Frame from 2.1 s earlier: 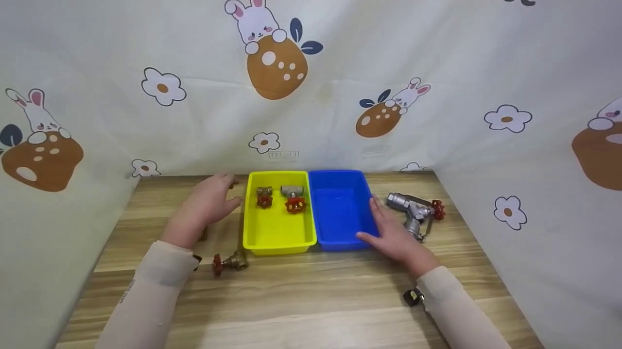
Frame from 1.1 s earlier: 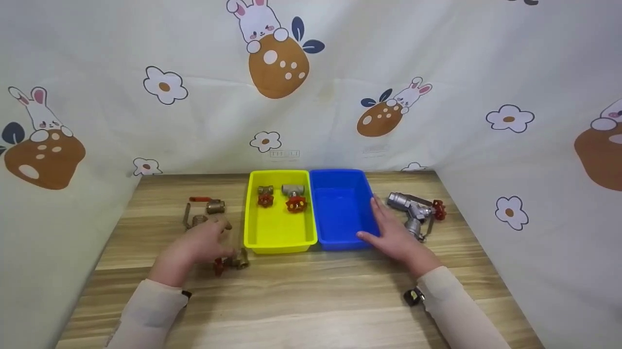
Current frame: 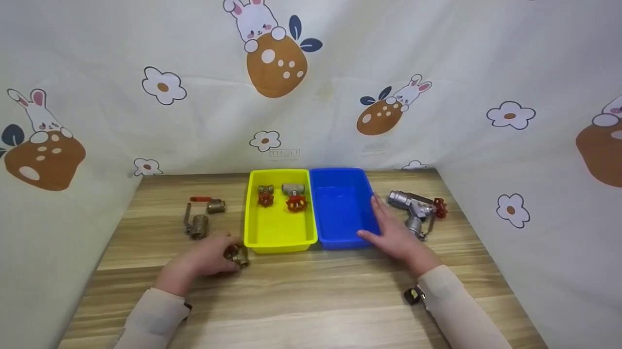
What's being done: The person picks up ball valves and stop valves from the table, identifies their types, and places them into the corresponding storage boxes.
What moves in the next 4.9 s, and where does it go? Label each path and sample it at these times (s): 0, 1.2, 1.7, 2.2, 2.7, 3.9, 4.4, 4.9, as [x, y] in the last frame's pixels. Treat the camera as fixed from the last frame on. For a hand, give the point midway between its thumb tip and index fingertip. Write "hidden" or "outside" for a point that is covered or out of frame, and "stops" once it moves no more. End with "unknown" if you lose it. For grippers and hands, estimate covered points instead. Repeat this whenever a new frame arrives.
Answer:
brass stop valve with red handwheel: [234, 255] [232, 252] [222, 240] [218, 228] [223, 220] [238, 205] [245, 200] [253, 196]
left hand: [238, 262] [235, 258] [227, 249] [224, 236] [228, 229] [244, 211] [250, 205] [258, 201]

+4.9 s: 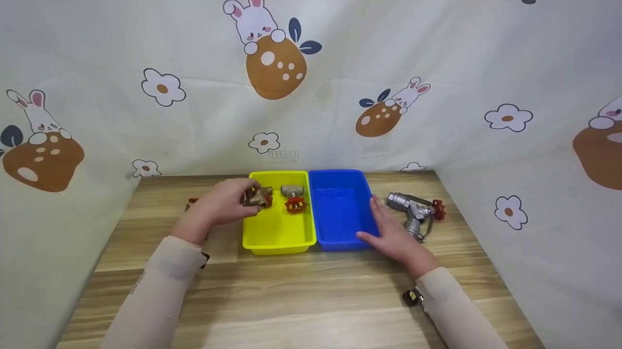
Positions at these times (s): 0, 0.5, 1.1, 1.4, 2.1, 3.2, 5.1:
brass stop valve with red handwheel: [253, 198] [261, 194] [267, 191] [271, 189] [276, 187] [282, 189] hidden
left hand: [257, 203] [265, 202] [271, 200] [274, 198] [276, 197] [282, 199] unknown

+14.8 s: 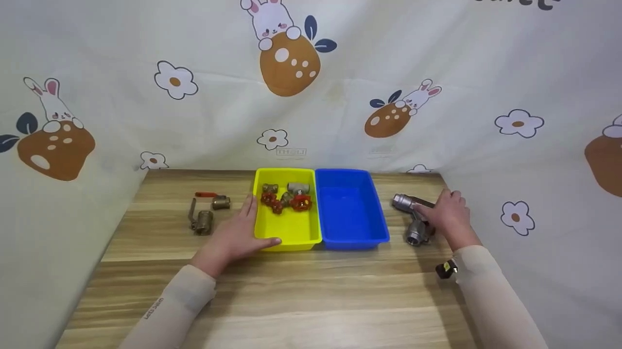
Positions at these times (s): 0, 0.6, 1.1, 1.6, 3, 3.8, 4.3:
right hand: [426, 203] [421, 212] [419, 217] [417, 218] [418, 221] [424, 211] [417, 204]

